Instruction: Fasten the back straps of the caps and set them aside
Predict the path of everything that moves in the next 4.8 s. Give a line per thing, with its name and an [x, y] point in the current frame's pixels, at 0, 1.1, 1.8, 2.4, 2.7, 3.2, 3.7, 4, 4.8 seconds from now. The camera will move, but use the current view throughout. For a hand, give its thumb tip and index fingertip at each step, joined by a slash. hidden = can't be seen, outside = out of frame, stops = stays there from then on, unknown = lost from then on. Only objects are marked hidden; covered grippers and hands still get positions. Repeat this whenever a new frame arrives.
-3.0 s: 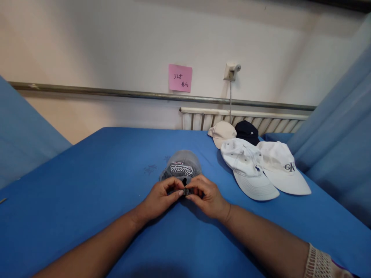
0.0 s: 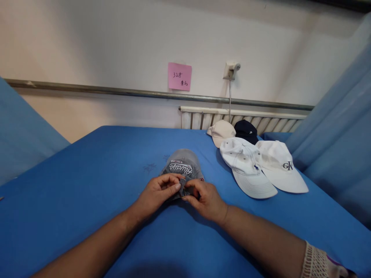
left hand: [181, 186]/[178, 189] [183, 189]/[179, 186] [184, 191]/[180, 191] [184, 191]/[180, 197] [183, 193]/[179, 197] [187, 194]/[180, 198] [184, 193]/[182, 192] [185, 193]/[182, 194] [184, 194]/[182, 196]

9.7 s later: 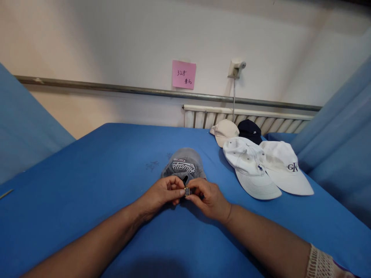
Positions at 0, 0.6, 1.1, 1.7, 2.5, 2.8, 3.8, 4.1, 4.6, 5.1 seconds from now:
gray Always baseball cap: [184, 170] [185, 169] [184, 169] [184, 169] [184, 176] [184, 181] [184, 181] [177, 189] [177, 205] [175, 195]
left hand: [188, 192]/[182, 189] [189, 192]/[184, 189] [186, 188]/[180, 185] [188, 192]/[182, 190] [173, 177]/[173, 176] [178, 184]/[175, 190] [174, 186]/[175, 186] [169, 171]/[171, 163] [172, 179]/[176, 169] [162, 172]/[169, 157]
right hand: [188, 198]/[187, 190] [187, 198]/[186, 190] [196, 190]/[190, 189] [189, 199]/[188, 194] [196, 203]/[190, 203] [200, 180]/[197, 178] [196, 186]/[191, 184] [203, 178]/[200, 168] [198, 183]/[194, 181] [198, 194]/[193, 191]

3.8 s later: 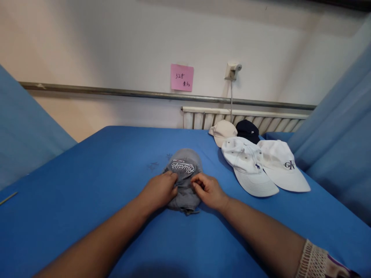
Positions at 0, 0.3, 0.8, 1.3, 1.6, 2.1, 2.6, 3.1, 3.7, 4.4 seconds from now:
gray Always baseball cap: [184, 181] [177, 188] [177, 202] [175, 193] [181, 194] [177, 213] [177, 214] [171, 222] [171, 224] [174, 217]
left hand: [174, 186]/[175, 186] [169, 171]/[171, 162] [172, 178]/[176, 169] [162, 172]/[169, 157] [163, 171]/[166, 155] [165, 176]/[168, 158] [168, 175]/[172, 161] [170, 181]/[179, 169] [171, 186]/[182, 175] [167, 177]/[174, 166]
right hand: [195, 185]/[191, 184] [202, 177]/[199, 167] [197, 182]/[193, 180] [197, 192]/[192, 189] [198, 178]/[198, 175] [196, 185]/[194, 177] [190, 192]/[189, 180] [194, 195]/[190, 198] [193, 199]/[191, 196] [193, 184]/[191, 185]

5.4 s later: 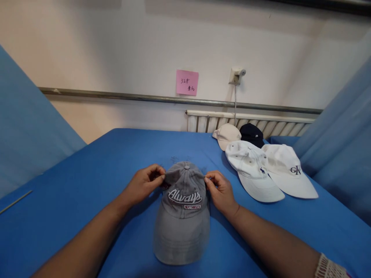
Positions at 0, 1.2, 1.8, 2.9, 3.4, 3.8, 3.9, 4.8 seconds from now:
gray Always baseball cap: [183, 210] [187, 199] [192, 200] [186, 195] [200, 167] [205, 151] [206, 149] [208, 149]
left hand: [166, 175]/[164, 176] [169, 175]/[168, 177] [182, 170]/[182, 163] [193, 160]/[196, 160] [204, 139]/[206, 139] [217, 127]/[214, 125] stops
right hand: [207, 180]/[205, 182] [211, 175]/[209, 176] [213, 171]/[211, 171] [214, 207]/[205, 203] [211, 209]/[201, 205] [208, 203]/[200, 197] [207, 200]/[198, 195] [218, 173]/[219, 164]

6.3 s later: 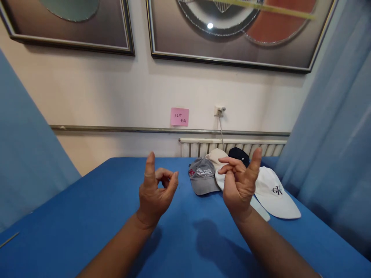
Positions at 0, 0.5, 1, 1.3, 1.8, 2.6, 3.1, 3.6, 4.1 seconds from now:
gray Always baseball cap: [203, 176] [203, 176] [203, 176] [203, 176] [202, 176] [182, 199] [189, 198] stops
left hand: [176, 175]/[151, 153] [169, 166]/[149, 148] [171, 169]/[155, 150] [173, 169]/[156, 151] [180, 209]/[183, 201] [164, 190]/[166, 186] [182, 202]/[185, 203] [185, 208]/[188, 202] [182, 213]/[182, 214]
right hand: [228, 171]/[258, 151] [220, 171]/[233, 148] [216, 171]/[227, 149] [216, 173]/[225, 151] [210, 193]/[205, 178] [214, 196]/[205, 185] [187, 199]/[187, 201] [188, 200]/[189, 203] [187, 203]/[189, 206]

